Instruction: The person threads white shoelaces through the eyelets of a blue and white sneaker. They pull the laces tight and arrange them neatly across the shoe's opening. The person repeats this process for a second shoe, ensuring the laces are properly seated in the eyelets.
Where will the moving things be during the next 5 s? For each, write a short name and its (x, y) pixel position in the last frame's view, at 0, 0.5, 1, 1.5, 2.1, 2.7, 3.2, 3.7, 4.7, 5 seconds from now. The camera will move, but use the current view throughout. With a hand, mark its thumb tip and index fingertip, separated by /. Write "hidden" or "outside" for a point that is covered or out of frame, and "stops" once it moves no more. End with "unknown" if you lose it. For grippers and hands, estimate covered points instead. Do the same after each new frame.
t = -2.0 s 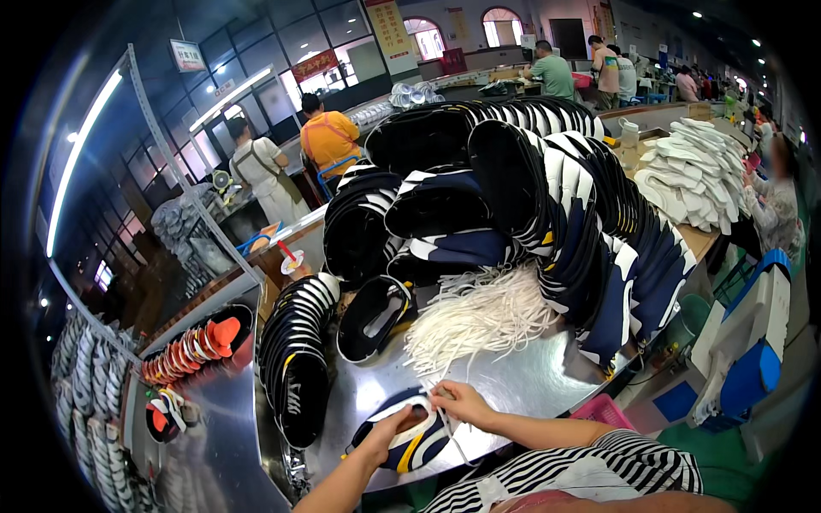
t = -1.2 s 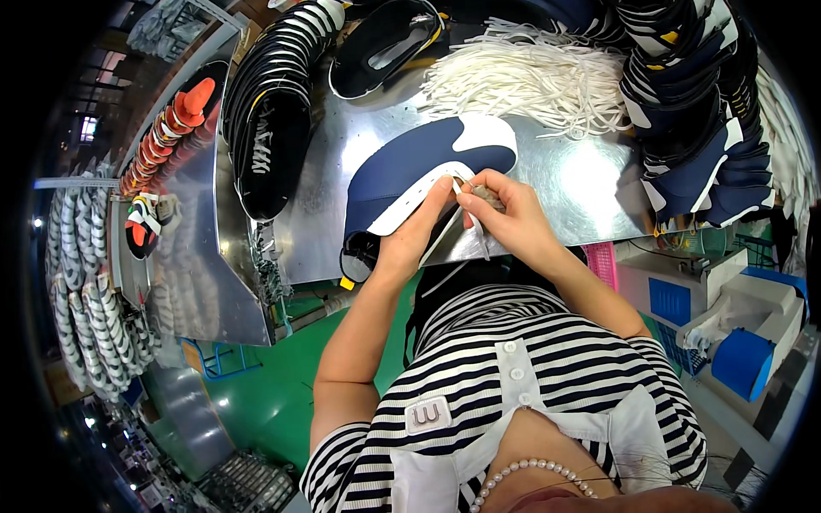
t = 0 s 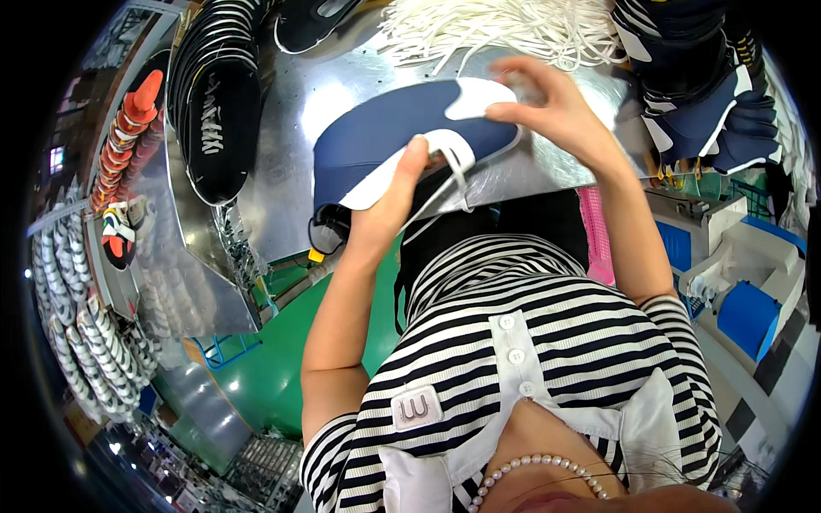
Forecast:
navy and white sneaker upper: (404, 147) (396, 127) (407, 112) (418, 136) (431, 134) (428, 138) (373, 133) (388, 127) (460, 121) (466, 107)
white shoelace: (452, 180) (453, 161) (487, 157) (448, 104) (446, 97) (446, 106) (478, 143) (451, 182) (318, 160) (491, 118)
small lacing hook tool: (523, 87) (487, 137) (561, 229) (466, 69) (503, 141) (537, 145) (569, 150) (512, 103) (566, 107) (600, 93)
left hand: (412, 142)/(418, 132) (433, 162)/(426, 143) (417, 133)/(406, 115) (450, 139)/(430, 138) (455, 115)/(426, 140) (439, 151)/(448, 134) (392, 171)/(410, 148) (431, 146)/(432, 161) (182, 225)/(178, 224) (445, 118)/(439, 107)
right hand: (493, 111)/(492, 74) (455, 147)/(461, 148) (546, 238)/(543, 232) (440, 82)/(437, 69) (479, 138)/(486, 138) (472, 149)/(479, 138) (561, 140)/(555, 144) (474, 123)/(484, 86) (536, 109)/(545, 102) (567, 83)/(568, 70)

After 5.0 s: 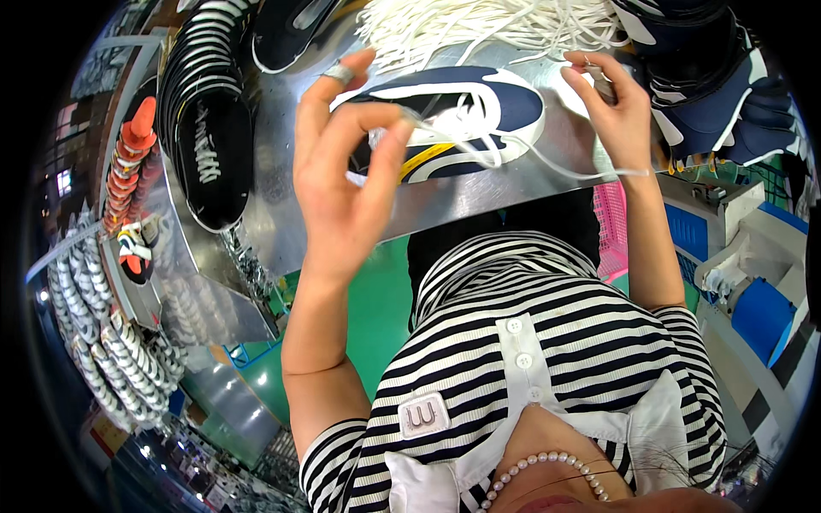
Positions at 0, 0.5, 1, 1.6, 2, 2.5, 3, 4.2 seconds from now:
navy and white sneaker upper: (439, 126) (422, 130) (425, 135) (428, 134) (434, 148) (435, 160) (445, 157) (431, 164)
white shoelace: (468, 135) (470, 129) (481, 158) (480, 169) (487, 164) (369, 151) (472, 159) (469, 189)
small lacing hook tool: (600, 85) (498, 92) (483, 117) hidden hidden hidden (508, 182) (478, 160)
left hand: (417, 141)/(409, 130) (419, 135)/(415, 138) (448, 124)/(441, 123) (451, 137)/(459, 148) (465, 149)/(456, 127) (193, 278)/(186, 200) (464, 183)/(437, 163) (468, 200)/(454, 194)
right hand: (561, 76)/(563, 60) (466, 101)/(461, 89) (461, 129)/(467, 96) (455, 126)/(466, 106) (462, 99)/(460, 90) (460, 81)/(467, 75) (498, 188)/(501, 166) (469, 174)/(460, 157)

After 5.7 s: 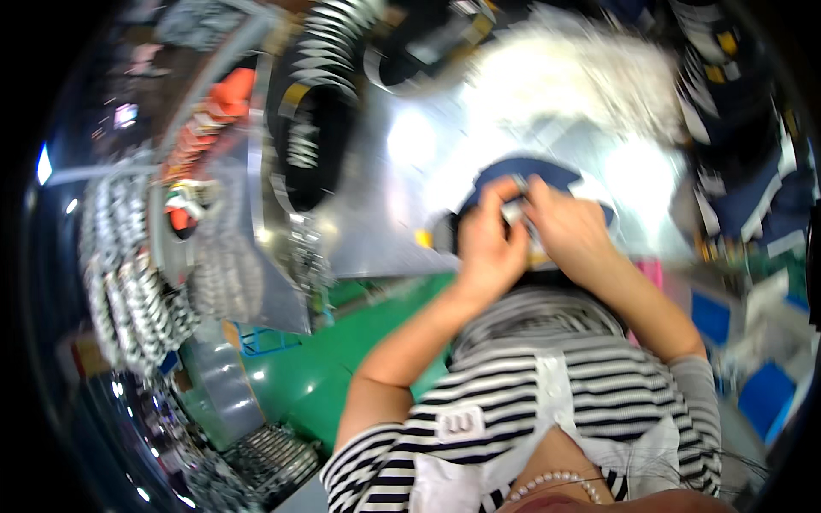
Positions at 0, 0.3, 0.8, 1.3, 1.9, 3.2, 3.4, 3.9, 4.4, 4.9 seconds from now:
navy and white sneaker upper: (529, 208) (516, 204) (524, 189) (535, 175) (520, 181) (532, 191) (525, 189) (515, 193) (532, 193) (514, 201)
white shoelace: hidden (550, 204) (549, 191) (564, 194) (560, 174) (560, 185) (565, 198) (541, 229) (569, 206) (542, 202)
small lacing hook tool: hidden (594, 200) (598, 214) (604, 208) (585, 176) (581, 220) (677, 206) (554, 188) (557, 177) (560, 166)
left hand: (518, 219)/(512, 185) (525, 199)/(501, 161) (525, 238)/(515, 192) (551, 214)/(543, 202) (540, 199)/(536, 188) (542, 215)/(537, 205) (532, 222)/(534, 218) (529, 220)/(535, 217) (540, 226)/(545, 214) (540, 187)/(508, 169)
right hand: (532, 215)/(536, 198) (574, 208)/(585, 187) (581, 220)/(591, 209) (578, 209)/(578, 208) (567, 175)/(569, 165) (574, 223)/(584, 216) (640, 207)/(644, 186) (553, 205)/(552, 191) (651, 122)/(650, 109) (540, 173)/(539, 158)

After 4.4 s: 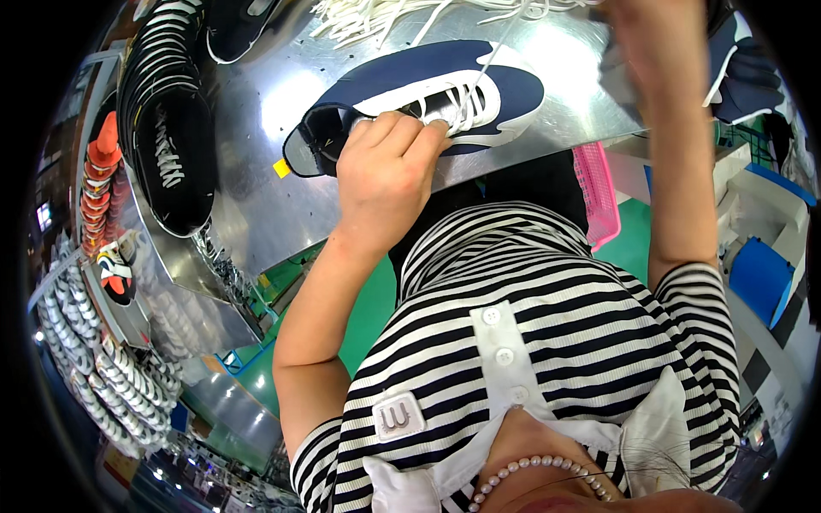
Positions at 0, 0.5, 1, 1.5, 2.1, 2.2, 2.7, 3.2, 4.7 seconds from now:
navy and white sneaker upper: (417, 105) (396, 119) (411, 108) (409, 119) (416, 98) (423, 91) (423, 82) (409, 109) (426, 131)
white shoelace: (462, 105) (433, 107) (452, 108) (452, 134) (449, 92) (431, 88) (450, 67) (439, 96) (466, 121)
small lacing hook tool: (446, 77) (445, 63) (492, 92) (508, 84) (528, 74) (478, 118) (485, 155) (480, 121) (484, 54)
left hand: (442, 141)/(440, 126) (424, 95)/(384, 88) (433, 110)/(392, 92) (411, 122)/(387, 95) (432, 119)/(397, 75) (440, 114)/(406, 71) (408, 69)/(383, 55) (416, 138)/(405, 120) (444, 179)/(424, 164)
right hand: outside (421, 78)/(415, 62) (463, 94)/(469, 83) (442, 100)/(450, 93) (485, 80)/(476, 53) (467, 111)/(448, 88) (463, 157)/(449, 142) (443, 126)/(447, 120) (460, 62)/(461, 52)

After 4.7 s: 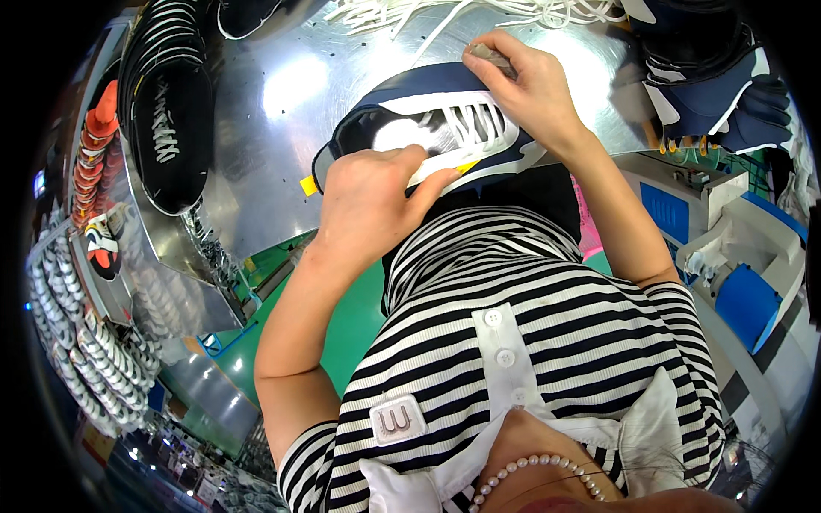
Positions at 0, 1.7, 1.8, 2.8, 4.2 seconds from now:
navy and white sneaker upper: (430, 132) (282, 211) (256, 221) (179, 137) (179, 137)
white shoelace: (472, 126) (317, 185) (288, 198) (173, 140) (173, 140)
navy and white sneaker upper: (250, 15) (250, 15) (250, 15) outside (397, 80)
white shoelace: hidden hidden hidden (467, 221) (469, 99)
small lacing hook tool: (491, 58) (407, 79) (412, 76) (623, 151) (494, 74)
left hand: (441, 180)/(421, 164) (263, 237)/(238, 204) (252, 232)/(231, 202) outside (415, 59)/(444, 61)
right hand: (467, 64)/(469, 54) (384, 93)/(380, 78) (398, 89)/(390, 73) (594, 149)/(591, 142) (459, 79)/(469, 52)

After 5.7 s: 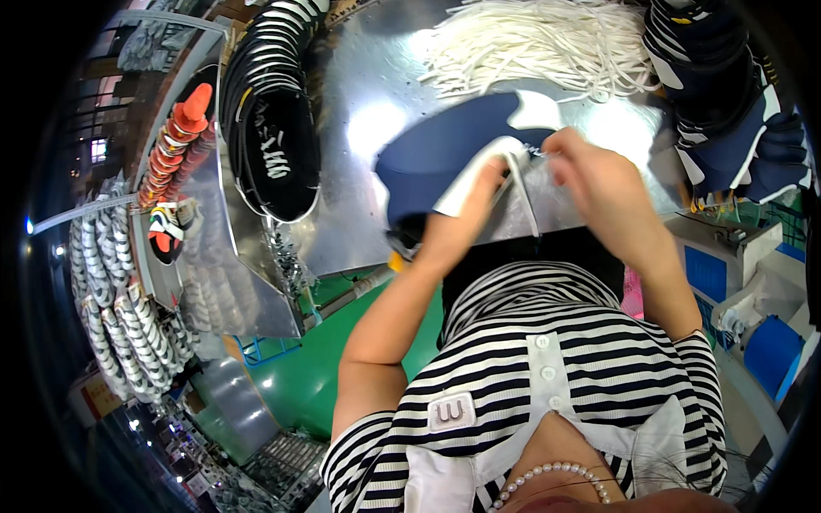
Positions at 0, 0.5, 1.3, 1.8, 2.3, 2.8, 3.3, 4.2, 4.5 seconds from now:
navy and white sneaker upper: (459, 160) (480, 164) (518, 150) (494, 163) (494, 160) (503, 165) (488, 152) (498, 144) (501, 147)
white shoelace: (521, 190) (537, 201) (588, 237) (542, 160) (535, 134) (530, 141) (557, 221) (490, 155) (425, 148)
small lacing hook tool: hidden (598, 112) (608, 233) (567, 118) (578, 190) (590, 163) (601, 135) (613, 134) (615, 141)
left hand: (490, 160)/(496, 156) (509, 203)/(500, 178) (489, 173)/(482, 153) (530, 176)/(517, 164) (528, 154)/(516, 156) (524, 186)/(524, 168) (513, 201)/(516, 185) (372, 144)/(369, 135) (303, 179)/(305, 174)
right hand: (553, 164)/(559, 139) (565, 125)/(568, 117) (585, 234)/(579, 227) (541, 123)/(537, 113) (562, 186)/(564, 179) (535, 176)/(544, 166) (578, 143)/(581, 123) (586, 127)/(595, 114) (598, 135)/(603, 124)

